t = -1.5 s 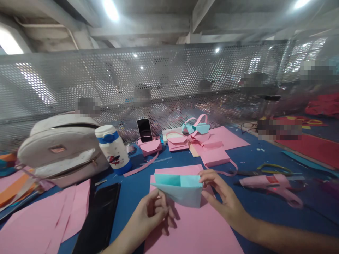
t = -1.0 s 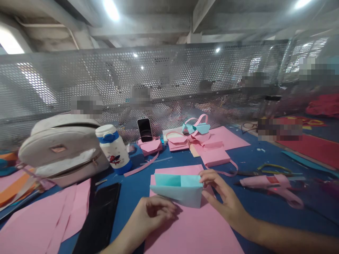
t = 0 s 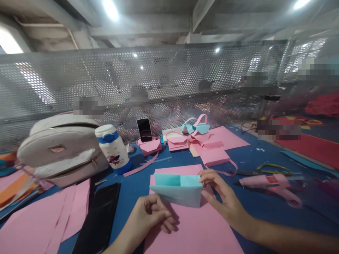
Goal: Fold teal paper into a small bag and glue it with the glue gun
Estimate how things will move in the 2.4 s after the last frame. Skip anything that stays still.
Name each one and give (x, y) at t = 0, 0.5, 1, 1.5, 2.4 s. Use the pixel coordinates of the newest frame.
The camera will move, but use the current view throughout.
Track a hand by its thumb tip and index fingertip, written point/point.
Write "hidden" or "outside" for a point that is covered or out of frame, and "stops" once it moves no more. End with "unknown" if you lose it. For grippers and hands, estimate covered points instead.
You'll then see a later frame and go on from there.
left hand: (175, 209)/(164, 215) (175, 206)/(167, 208) (177, 210)/(173, 213) (174, 211)/(163, 219) (172, 202)/(162, 225)

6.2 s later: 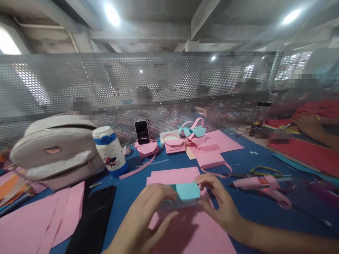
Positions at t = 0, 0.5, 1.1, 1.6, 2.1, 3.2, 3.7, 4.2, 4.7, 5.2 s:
teal folded paper bag: (179, 194) (177, 196) (179, 193) (179, 192) (179, 190) (178, 194) (178, 201) (182, 204) (179, 202) (176, 194)
left hand: (171, 209)/(177, 203) (171, 212)/(180, 209) (172, 220)/(195, 204) (177, 222)/(195, 202) (173, 217)/(192, 206) (187, 238)/(201, 209) (189, 243)/(203, 216) (194, 245)/(204, 214) (189, 246)/(202, 218) (174, 218)/(188, 207)
right hand: (198, 197)/(198, 186) (198, 197)/(195, 185) (197, 197)/(193, 184) (196, 195)/(196, 194) (198, 198)/(198, 202) (199, 204)/(198, 208) (200, 212)/(197, 217) (203, 211)/(195, 192) (203, 201)/(193, 192) (197, 206)/(195, 195)

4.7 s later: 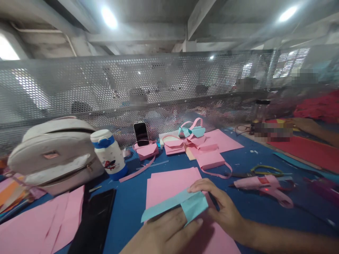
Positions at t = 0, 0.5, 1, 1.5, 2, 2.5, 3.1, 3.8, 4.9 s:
teal folded paper bag: (179, 205) (176, 197) (175, 194) (172, 196) (174, 194) (173, 186) (177, 191) (176, 189) (177, 183)
left hand: (190, 251)/(203, 220) (173, 222)/(187, 210) (165, 203)/(179, 207) (173, 208)/(175, 211) (170, 212)/(184, 208) (163, 201)/(178, 197) (168, 215)/(176, 182) (170, 213)/(173, 182) (164, 193)/(156, 170)
right hand: (203, 203)/(193, 195) (197, 209)/(195, 197) (195, 211)/(193, 199) (196, 217)/(193, 213) (195, 225)/(192, 221) (197, 213)/(185, 171) (190, 209)/(186, 174) (190, 207)/(186, 175) (198, 189)/(194, 171)

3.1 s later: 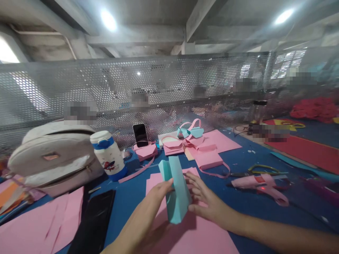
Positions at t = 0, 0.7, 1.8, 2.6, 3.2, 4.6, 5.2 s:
teal folded paper bag: (176, 190) (175, 189) (176, 183) (177, 184) (177, 193) (177, 193) (179, 194)
left hand: (167, 215)/(174, 182) (168, 212)/(171, 181) (163, 193)/(155, 171) (170, 201)/(165, 176) (166, 197)/(161, 172) (163, 201)/(161, 211) (164, 200)/(159, 180)
right hand: (189, 208)/(185, 174) (188, 207)/(184, 175) (196, 189)/(192, 171) (192, 200)/(187, 175) (200, 205)/(180, 196) (191, 191)/(191, 196) (193, 189)/(199, 187)

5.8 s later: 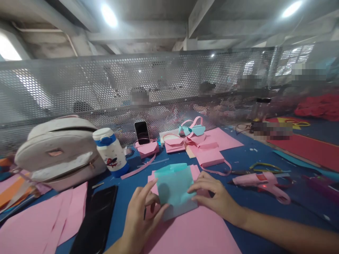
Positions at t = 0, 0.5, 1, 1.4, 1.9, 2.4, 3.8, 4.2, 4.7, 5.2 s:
left hand: (165, 201)/(155, 179) (171, 208)/(171, 201) (174, 209)/(174, 199) (173, 209)/(174, 205) (172, 207)/(173, 209) (180, 206)/(180, 208) (173, 203)/(175, 217) (183, 206)/(180, 219) (181, 208)/(181, 216) (176, 209)/(177, 218)
right hand: (191, 199)/(188, 194) (191, 199)/(187, 195) (191, 203)/(185, 197) (190, 203)/(189, 200) (191, 200)/(190, 200) (187, 201)/(186, 203) (191, 196)/(193, 201) (187, 208)/(186, 210) (191, 203)/(190, 207) (193, 199)/(191, 206)

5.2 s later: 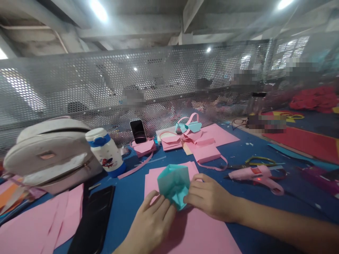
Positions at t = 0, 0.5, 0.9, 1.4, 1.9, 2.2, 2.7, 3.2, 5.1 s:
teal folded paper bag: (174, 186) (174, 186) (175, 185) (176, 186) (173, 201) (180, 230) (187, 227) (182, 220) (177, 223)
left hand: (172, 207)/(173, 215) (173, 205)/(171, 216) (174, 206)/(179, 212) (172, 205)/(172, 220) (158, 189)/(158, 197) (163, 198)/(166, 204) (163, 193)/(171, 188) (161, 202)/(167, 201) (156, 203)/(161, 206)
right hand: (189, 196)/(187, 202) (188, 200)/(189, 205) (187, 204)/(187, 208) (188, 202)/(190, 209) (202, 207)/(191, 202) (188, 184)/(179, 180) (176, 202)/(176, 198) (185, 201)/(183, 194) (176, 197)/(174, 194)

